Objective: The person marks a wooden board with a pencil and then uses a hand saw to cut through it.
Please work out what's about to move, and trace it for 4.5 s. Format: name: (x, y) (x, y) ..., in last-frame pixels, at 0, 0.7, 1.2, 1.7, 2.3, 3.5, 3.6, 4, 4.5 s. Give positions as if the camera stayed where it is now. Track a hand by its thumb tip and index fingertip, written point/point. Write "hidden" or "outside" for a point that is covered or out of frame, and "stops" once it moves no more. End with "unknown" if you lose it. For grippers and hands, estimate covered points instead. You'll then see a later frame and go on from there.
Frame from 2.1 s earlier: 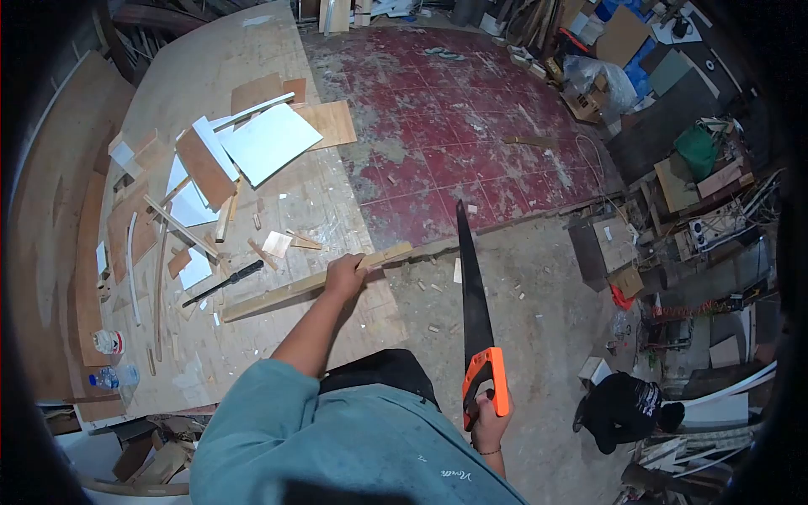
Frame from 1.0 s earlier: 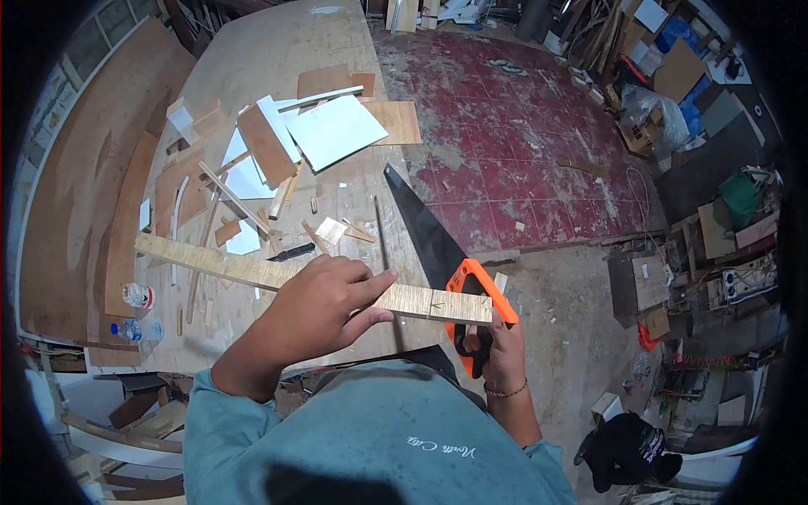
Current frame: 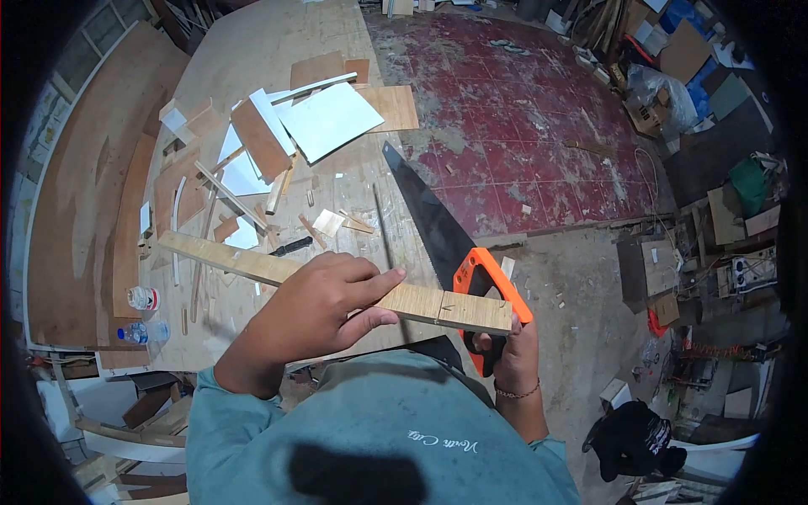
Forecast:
hand saw with orange handle: (446, 244) (452, 257) (478, 284) (451, 291) (452, 316) (449, 303) (449, 300) (456, 293) (460, 313)
long wooden board: (332, 284) (319, 291) (368, 273) (368, 274) (369, 275) hidden hidden hidden hidden
left hand: (392, 322)/(401, 275) (399, 313)/(398, 277) (423, 273)/(420, 257) (425, 262)/(409, 239) (431, 263)/(408, 238) unknown
right hand: (519, 305)/(487, 307) (496, 300)/(488, 312) (484, 349)/(486, 352) (459, 343)/(466, 329) (455, 373)/(467, 351) (454, 365)/(463, 338) (456, 360)/(465, 333) (474, 356)/(479, 332) (483, 389)/(487, 357)

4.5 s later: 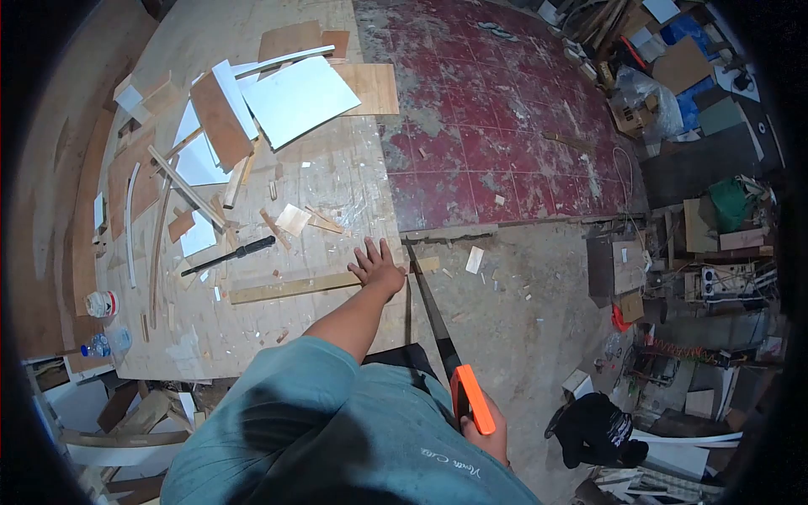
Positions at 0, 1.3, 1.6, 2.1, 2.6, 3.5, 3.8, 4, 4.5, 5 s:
hand saw with orange handle: (443, 341) (435, 328) (424, 280) (429, 317) (426, 260) (440, 347) (451, 345) (446, 334) (393, 332) (316, 269)
long wooden board: hidden hidden hidden (338, 281) (330, 285) (329, 278) (350, 315) (355, 345) (315, 379) (259, 378)
right hand: (467, 420)/(471, 387) (469, 403)/(468, 376) (448, 333)/(446, 328) (443, 383)/(446, 357) (432, 328)/(433, 325) (444, 405)/(449, 382) (450, 408)/(455, 385) (448, 401)/(455, 376) (424, 398)/(432, 364) (386, 354)/(371, 335)

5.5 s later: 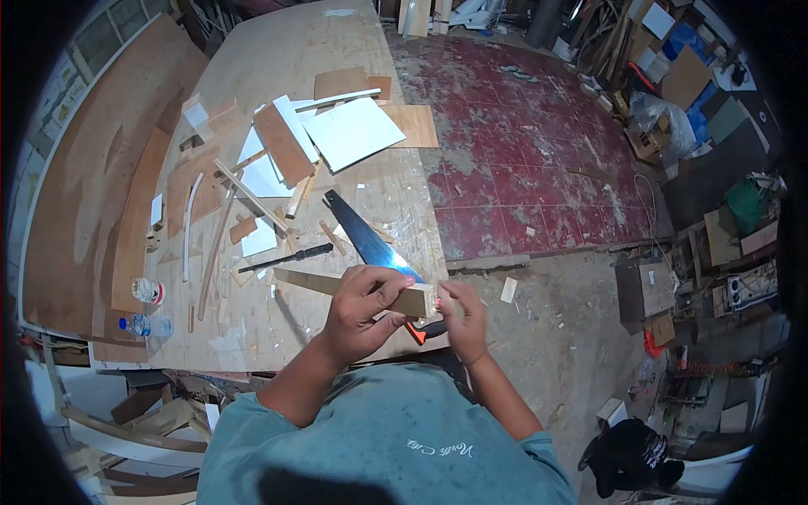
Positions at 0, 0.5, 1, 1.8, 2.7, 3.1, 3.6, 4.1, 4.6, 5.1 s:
hand saw with orange handle: (377, 255) (377, 255) (377, 255) (377, 255) (377, 255) (377, 255) (377, 255) (377, 255) (385, 263) (395, 274)
long wooden board: (347, 289) (375, 297) (358, 300) (368, 299) (373, 298) (378, 303) (374, 310) (370, 313) (344, 313) (362, 323)
left hand: (412, 316)/(411, 280) (427, 332)/(437, 304) (412, 326)/(419, 296) (418, 313)/(426, 286) (426, 314)/(418, 294) (399, 318)/(388, 300) (401, 321)/(385, 308) (399, 322)/(379, 314) (374, 310)/(351, 309) (395, 326)/(367, 323)
right hand: (439, 305)/(441, 284) (456, 334)/(451, 324) (441, 320)/(437, 316) (446, 305)/(446, 298) (445, 310)/(454, 300) (446, 320)/(456, 312) (449, 320)/(456, 313) (447, 316)/(454, 304) (413, 344)/(415, 323) (445, 323)/(422, 304)

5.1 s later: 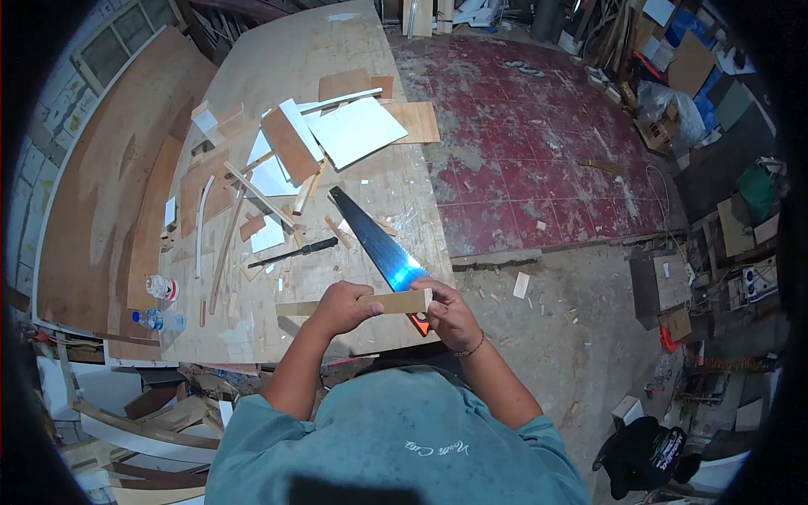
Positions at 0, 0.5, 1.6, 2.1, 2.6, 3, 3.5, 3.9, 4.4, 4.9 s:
hand saw with orange handle: (390, 258) (390, 258) (385, 258) (395, 276) (468, 286) (501, 301) (472, 303) (462, 309) (465, 319) (471, 318)
long wooden board: (353, 306) (344, 293) (336, 268) (328, 295) (352, 272) (377, 276) (390, 280) (394, 281) (398, 283) (402, 284)
left hand: (386, 309)/(363, 309) (378, 294)/(354, 285) (345, 247)/(349, 269) (368, 268)/(351, 294) (409, 259)/(379, 272) (442, 271)/(418, 261) (439, 275)/(440, 254) (442, 280)/(443, 266) unknown
right hand: (432, 303)/(411, 286) (430, 287)/(419, 280) (426, 335)/(423, 314) (427, 347)/(427, 341) (472, 349)/(471, 358) (491, 368)/(492, 377) (474, 371)/(479, 370) (463, 372)/(470, 374) (463, 377)/(477, 356) (471, 381)/(485, 354)

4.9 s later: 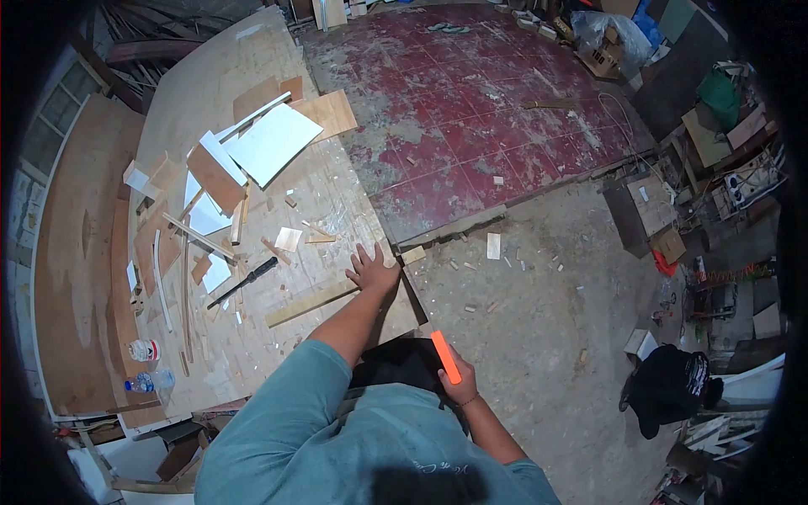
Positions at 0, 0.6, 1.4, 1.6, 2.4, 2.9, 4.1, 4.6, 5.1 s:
hand saw with orange handle: (422, 307) (422, 306) (417, 304) (414, 302) (411, 300) (421, 311) (430, 333) (430, 325) (416, 293)
right hand: (441, 372)/(447, 341) (441, 370)/(448, 342) (434, 365)/(439, 337) (433, 362)/(438, 335) (429, 358)/(434, 331) (442, 378)/(448, 351) (452, 381)/(452, 357) (448, 380)/(448, 354) (436, 355)/(437, 331)

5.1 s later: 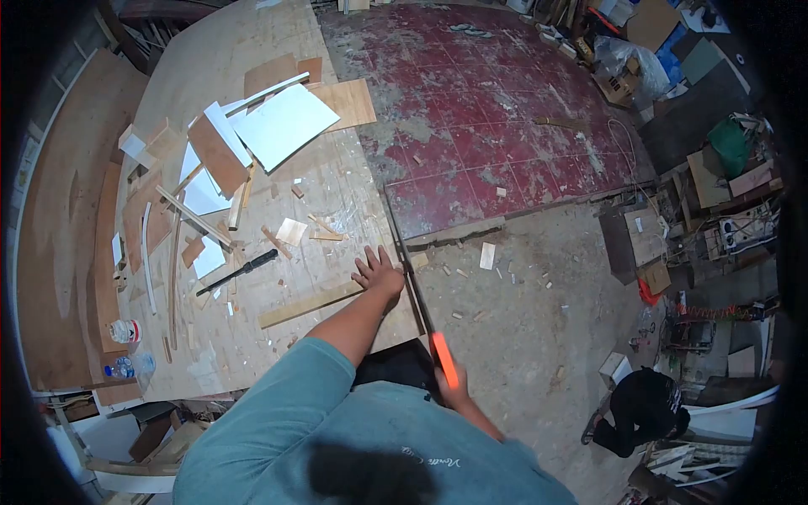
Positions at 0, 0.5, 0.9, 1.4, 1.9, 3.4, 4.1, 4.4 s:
hand saw with orange handle: (423, 306) (410, 271) (419, 293) (443, 270) (436, 306) (422, 309) (422, 305) (435, 343)
left hand: (401, 267)/(378, 246) (394, 265)/(374, 245) (396, 264)/(375, 243) (401, 278)/(386, 252) (404, 278)/(400, 263) (399, 277)/(396, 264) (399, 279)/(394, 267) (399, 277)/(390, 268)
right hand: (436, 369)/(440, 345) (427, 336)/(429, 312) (441, 358)/(442, 337) (448, 358)/(461, 331) (446, 376)/(457, 352) (437, 373)/(446, 342) (446, 372)/(448, 341) (467, 419)/(464, 384)

